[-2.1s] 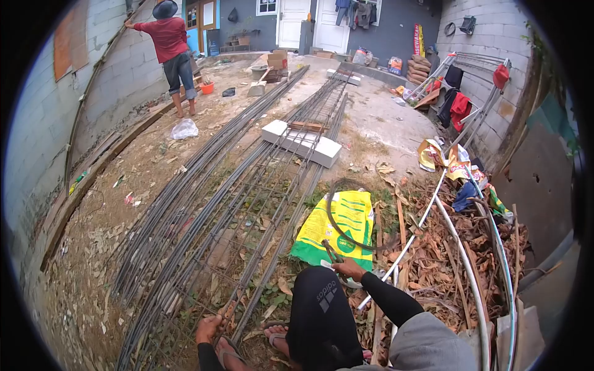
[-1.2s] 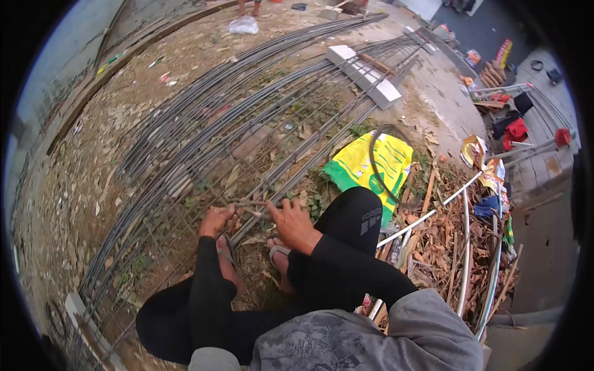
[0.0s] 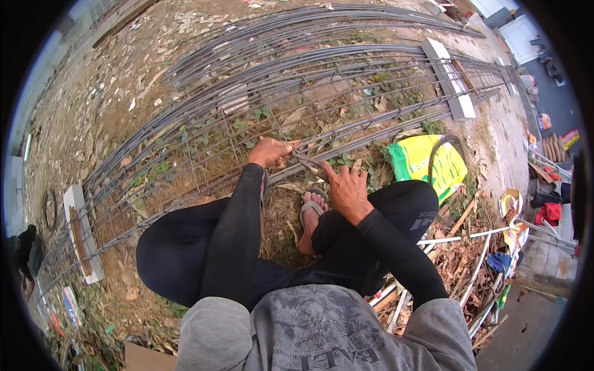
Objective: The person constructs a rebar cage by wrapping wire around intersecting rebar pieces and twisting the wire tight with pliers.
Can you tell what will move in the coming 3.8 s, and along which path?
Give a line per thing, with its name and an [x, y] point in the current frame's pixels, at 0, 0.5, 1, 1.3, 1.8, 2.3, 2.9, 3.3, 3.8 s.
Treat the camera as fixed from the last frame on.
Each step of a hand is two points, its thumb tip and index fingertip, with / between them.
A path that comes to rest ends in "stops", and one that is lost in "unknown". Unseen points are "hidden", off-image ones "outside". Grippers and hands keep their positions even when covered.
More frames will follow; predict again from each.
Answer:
metal pliers: [311, 165] [314, 151] [308, 129] [301, 141] [314, 153] [311, 153] [315, 161] stops
right hand: [336, 182]/[327, 163] [327, 164]/[331, 155] [317, 130]/[313, 125] [324, 135]/[315, 119] [328, 161]/[334, 158] [335, 163]/[331, 142] [325, 168]/[328, 168] [322, 179]/[326, 173] [326, 178]/[333, 187]

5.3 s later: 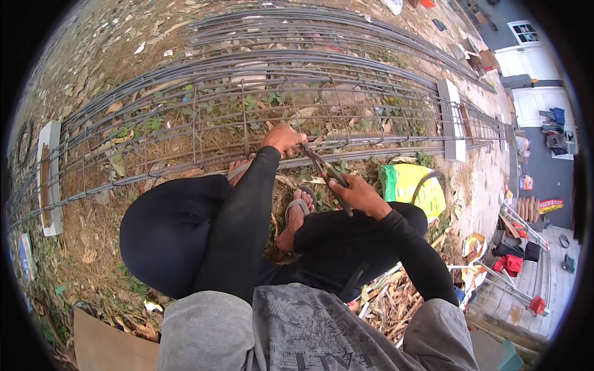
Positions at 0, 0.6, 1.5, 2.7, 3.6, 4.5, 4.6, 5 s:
metal pliers: [324, 170] [323, 168] [323, 169] [323, 169] [329, 191] [368, 187] [329, 207] [336, 191]
left hand: [304, 136]/[300, 144] [305, 136]/[296, 145] [304, 137]/[295, 142] [305, 136]/[295, 142] [328, 173]/[326, 159] [348, 209]/[325, 208] [351, 179]/[327, 184] [269, 102]/[256, 115]
right hand: [331, 183]/[329, 183] [329, 197]/[329, 181] [329, 190]/[332, 192] [331, 198]/[345, 174] [328, 203]/[326, 198] [364, 222]/[378, 195] [345, 229]/[353, 204] [338, 220]/[341, 191]

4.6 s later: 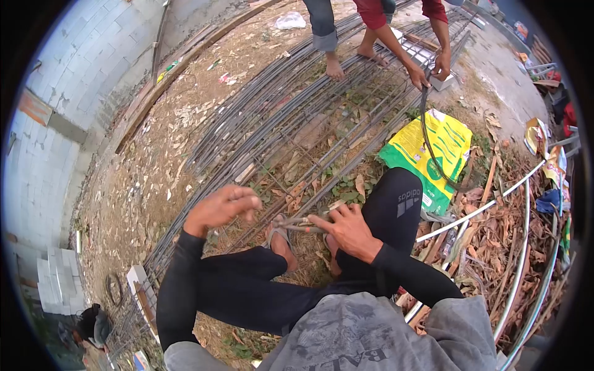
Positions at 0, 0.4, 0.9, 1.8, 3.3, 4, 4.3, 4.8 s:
metal pliers: [299, 224] [306, 209] [299, 206] [303, 204] hidden hidden hidden hidden
short piece of thin tie wire: hidden hidden hidden [210, 193] [267, 205] [270, 208] [270, 206] [264, 188]
left hand: [258, 205]/[256, 215] [214, 195]/[217, 204] [159, 183]/[172, 180] [203, 189]/[213, 188] [260, 202]/[266, 209] [263, 209]/[264, 221] [262, 205]/[264, 216] [251, 199]/[254, 196]
right hand: [333, 231]/[312, 211] [325, 228]/[310, 207] [286, 219]/[284, 211] [298, 193]/[302, 200] [271, 205]/[268, 202] [279, 200]/[279, 203] [280, 201]/[280, 197] [277, 181]/[275, 177]

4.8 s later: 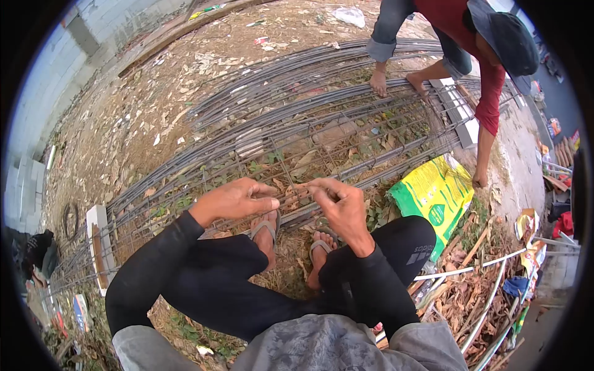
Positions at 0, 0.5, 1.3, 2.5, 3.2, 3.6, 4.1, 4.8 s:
short piece of thin tie wire: [293, 192] [285, 155] [285, 161] [289, 161] [284, 159] [285, 168] [285, 174] [279, 178]
left hand: [276, 201]/[274, 194] [278, 161]/[276, 164] [281, 162]/[280, 167] [285, 154]/[285, 167] [284, 155]/[286, 166] [286, 155]/[279, 171] [284, 160]/[279, 172] [283, 161]/[280, 169]
right hand: [314, 191]/[312, 185] [290, 143]/[291, 142] [283, 154]/[288, 157] [290, 164]/[293, 161] [285, 156]/[286, 158] [280, 176]/[283, 173] [281, 196]/[284, 185] [267, 191]/[272, 186]

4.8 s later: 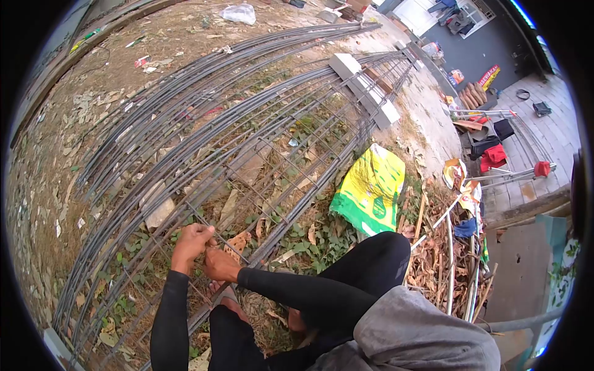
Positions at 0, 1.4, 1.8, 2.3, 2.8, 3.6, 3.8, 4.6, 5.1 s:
metal pliers: hidden hidden hidden hidden hidden [250, 280] [250, 282] [241, 223] [222, 224]
short piece of thin tie wire: [212, 243] [198, 229] [185, 227] [204, 233] [213, 234] [212, 244] stops
left hand: [212, 227]/[212, 236] [219, 247]/[203, 228] [219, 245]/[205, 231] [213, 240]/[206, 231] [212, 237]/[207, 230] [213, 236]/[207, 228] [213, 236]/[207, 228] [211, 239]/[207, 231] [211, 242]/[208, 232]
right hand: [205, 263]/[207, 254] [187, 229]/[201, 224] [176, 215]/[195, 224] [221, 231]/[210, 222] [230, 230]/[231, 227] [251, 268]/[256, 275] [252, 271]/[258, 276] [288, 218]/[245, 206] [250, 207]/[214, 204]

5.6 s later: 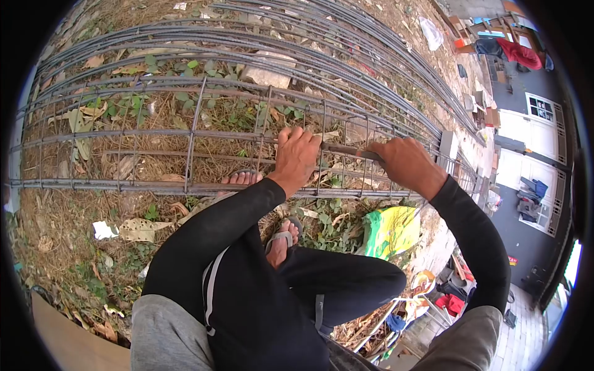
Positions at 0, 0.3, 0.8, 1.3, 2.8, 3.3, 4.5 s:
metal pliers: [353, 151] [354, 159] [347, 170] [359, 161] [355, 160] [350, 171] [360, 158]
left hand: [312, 150]/[318, 142] [311, 148]/[316, 140] [312, 149]/[318, 141] [313, 149]/[317, 142] [321, 162]/[322, 138] [313, 146]/[314, 137] [314, 148]/[317, 141]
right hand: [380, 161]/[374, 150] [363, 166]/[370, 172] [359, 200]/[367, 171] [374, 167]/[369, 173] [370, 173]/[365, 182] [354, 205]/[349, 188] [370, 166]/[370, 171]

